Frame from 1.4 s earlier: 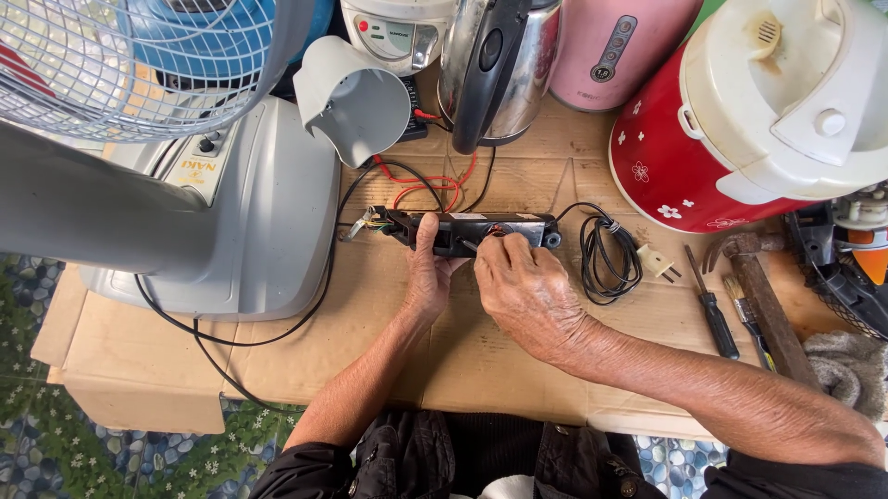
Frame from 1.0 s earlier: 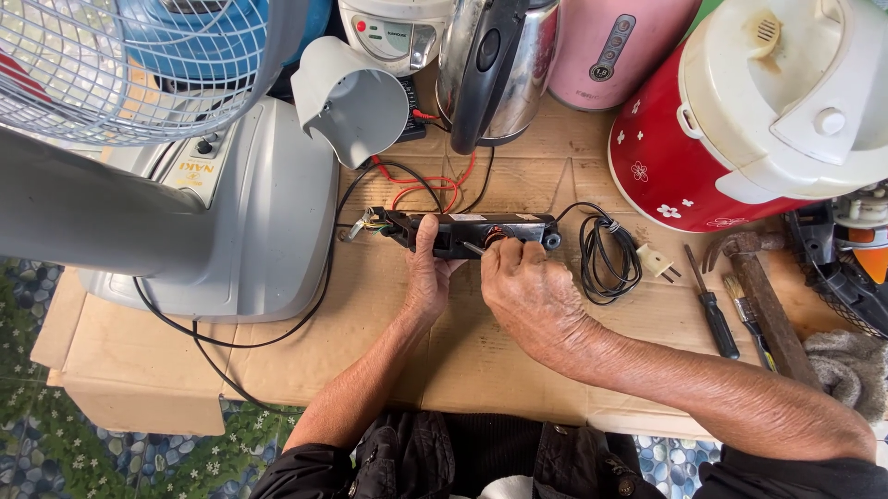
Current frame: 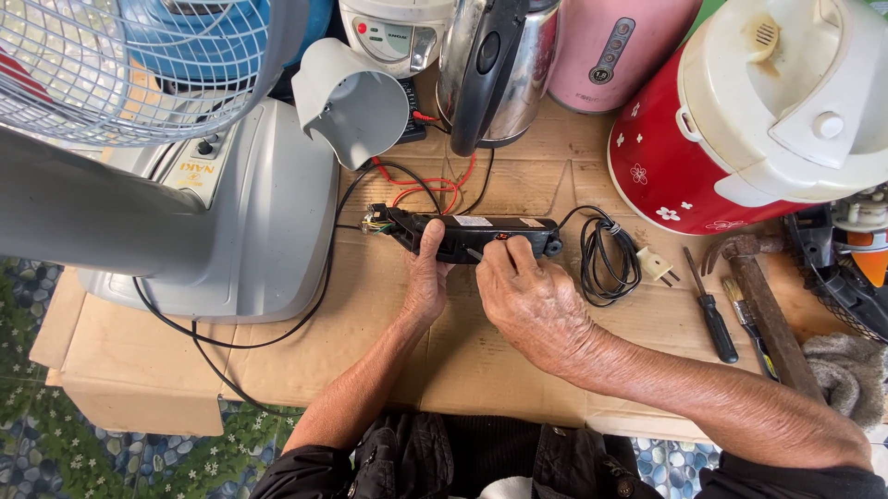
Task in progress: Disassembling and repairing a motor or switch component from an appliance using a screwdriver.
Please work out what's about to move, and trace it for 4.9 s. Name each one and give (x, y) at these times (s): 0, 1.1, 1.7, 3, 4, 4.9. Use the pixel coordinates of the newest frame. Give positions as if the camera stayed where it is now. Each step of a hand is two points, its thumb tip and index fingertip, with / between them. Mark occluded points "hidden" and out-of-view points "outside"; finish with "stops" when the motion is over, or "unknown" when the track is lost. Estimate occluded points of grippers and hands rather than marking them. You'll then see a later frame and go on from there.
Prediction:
clear-handled screwdriver with brass cap: (479, 255) (487, 256) (493, 255) stops
right hand: (497, 266)/(496, 268) (511, 265)/(508, 266) (513, 262)/(512, 252) (499, 268)/(518, 255) (518, 267)/(519, 259) (523, 270)/(521, 266)

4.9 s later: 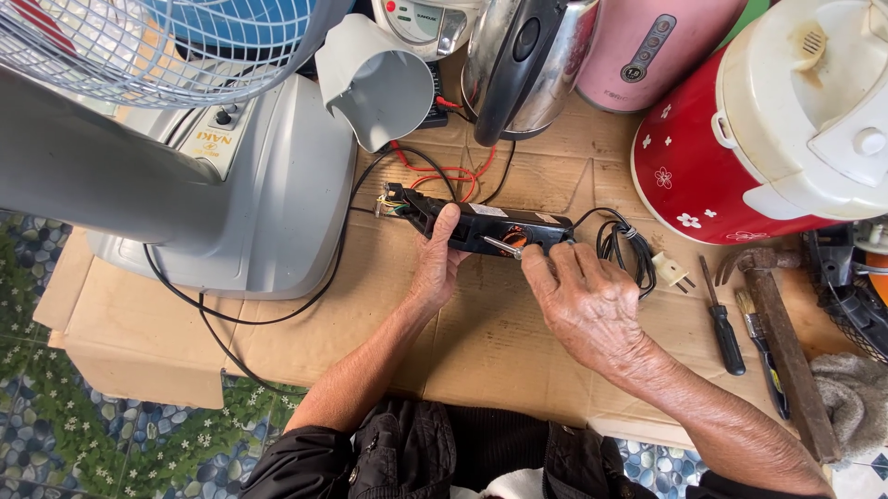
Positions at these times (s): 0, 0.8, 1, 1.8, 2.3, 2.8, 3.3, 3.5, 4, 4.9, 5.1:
clear-handled screwdriver with brass cap: (516, 254) (503, 254) (503, 251) (515, 245) (518, 241) (507, 238) (502, 240) (502, 240) (515, 262) (534, 239) (535, 237)
left hand: (456, 200)/(457, 202) (458, 198)/(458, 205) (457, 197)/(457, 203) (456, 203)/(457, 202) (479, 225)/(469, 203) (477, 226)/(465, 199) (478, 222)/(466, 196) (478, 224)/(468, 199) (487, 222)/(475, 200) (495, 246)/(475, 215) (491, 248)/(471, 218)
right hand: (542, 266)/(540, 262) (529, 265)/(529, 261) (532, 261)/(529, 263) (544, 258)/(542, 249) (545, 254)/(541, 242) (530, 256)/(526, 238) (529, 261)/(510, 251) (521, 256)/(505, 251) (498, 261)/(496, 248) (527, 245)/(532, 230) (527, 243)/(538, 224)

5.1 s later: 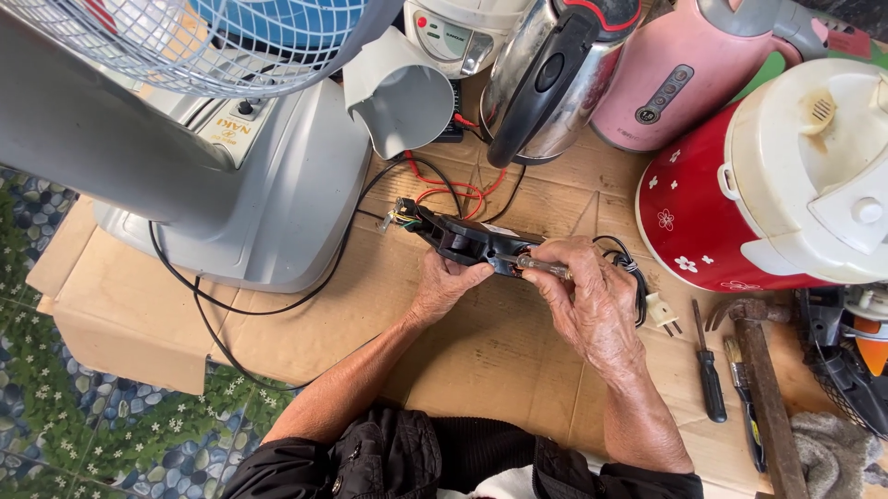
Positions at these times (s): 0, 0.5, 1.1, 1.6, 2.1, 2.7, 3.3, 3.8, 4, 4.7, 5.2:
clear-handled screwdriver with brass cap: (534, 263) (543, 261) (536, 262) (524, 260) (522, 262) (531, 259) (527, 273) (518, 273) (524, 269) (531, 255) (517, 263)
right hand: (526, 268)/(539, 251) (539, 267)/(549, 255) (531, 266)/(537, 258) (530, 275)/(526, 273) (521, 272)/(522, 265) (527, 267)/(551, 256) (525, 284)/(524, 263) (508, 271)/(541, 283) (507, 282)/(524, 265) (525, 268)/(542, 251) (505, 279)/(535, 266)

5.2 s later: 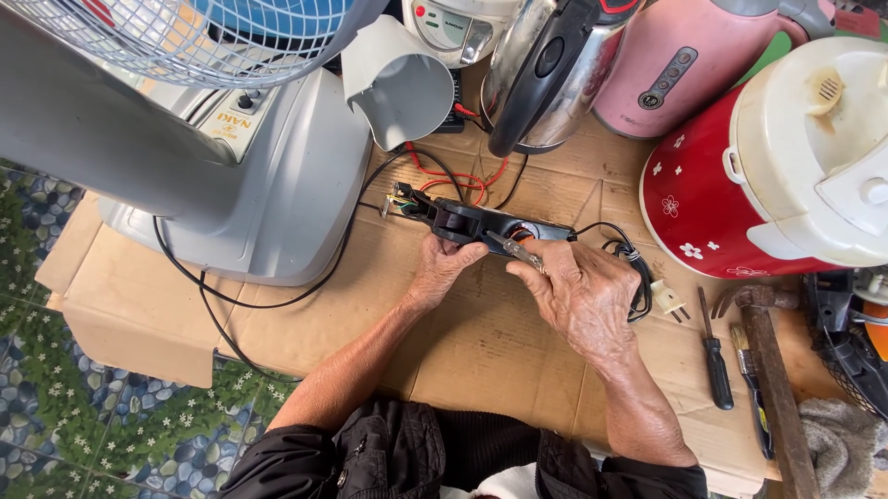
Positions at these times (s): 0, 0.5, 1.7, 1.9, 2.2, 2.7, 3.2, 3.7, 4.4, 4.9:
black appliance handle with orange dial and cord: (480, 226) (481, 226) (482, 228) (480, 227) (482, 227) (481, 228) (481, 226) (480, 227) (475, 214) (486, 200)
clear-handled screwdriver with brass cap: (518, 249) (514, 268) (537, 243) (522, 254) (527, 257) (520, 260) (514, 265) (518, 267) (623, 256) (625, 260)
left hand: (488, 249)/(473, 216) (487, 249)/(472, 216) (490, 250)/(475, 215) (487, 248)/(472, 215) (490, 249)/(475, 216) (489, 249)/(474, 214) (489, 248)/(474, 215) (488, 249)/(473, 215) (460, 222)/(447, 199) (465, 203)/(457, 181)
right hand: (506, 266)/(536, 253) (492, 264)/(503, 245) (519, 247)/(549, 227) (510, 265)/(515, 247) (510, 253)/(550, 256) (507, 259)/(525, 251) (502, 264)/(505, 256) (501, 273)/(498, 262) (593, 256)/(619, 249) (595, 261)/(617, 249)

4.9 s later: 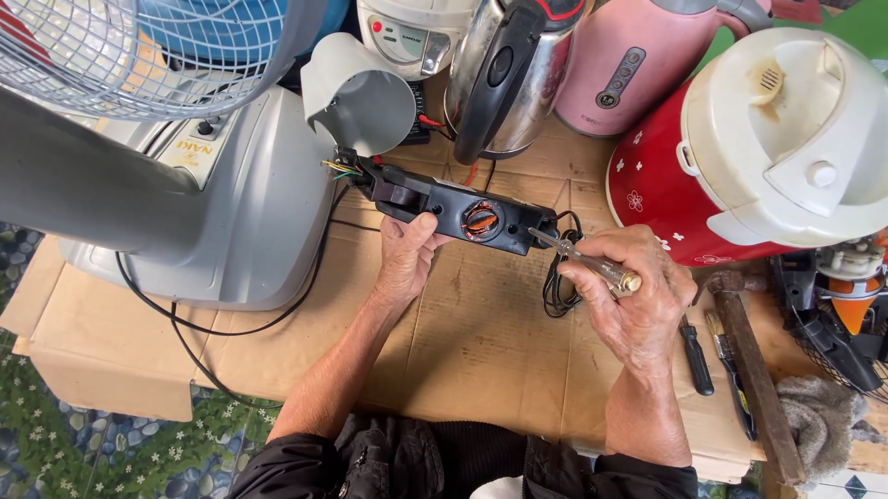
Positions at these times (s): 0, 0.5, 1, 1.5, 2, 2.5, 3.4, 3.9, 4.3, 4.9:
black appliance handle with orange dial and cord: (455, 209) (448, 213) (453, 219) (445, 213) (454, 240) (467, 261) (472, 219) (474, 217) (464, 220) (474, 226)
clear-handled screwdriver with brass cap: (588, 261) (560, 258) (564, 247) (587, 262) (631, 281) (541, 328) (536, 280) (664, 348) (692, 329) (703, 334)
left hand: (435, 214)/(425, 192) (430, 213)/(420, 193) (442, 222)/(429, 199) (415, 207)/(425, 183) (424, 229)/(429, 186) (420, 246)/(454, 204) (426, 204)/(417, 183) (445, 224)/(427, 190) (444, 223)/(424, 198) (439, 211)/(432, 211)
right hand: (560, 264)/(580, 250) (544, 267)/(546, 253) (546, 240)/(580, 235) (568, 256)/(592, 252) (611, 273)/(605, 267) (530, 329)/(543, 290) (541, 279)/(525, 263) (659, 348)/(650, 337) (701, 347)/(693, 334) (503, 257)/(503, 250)

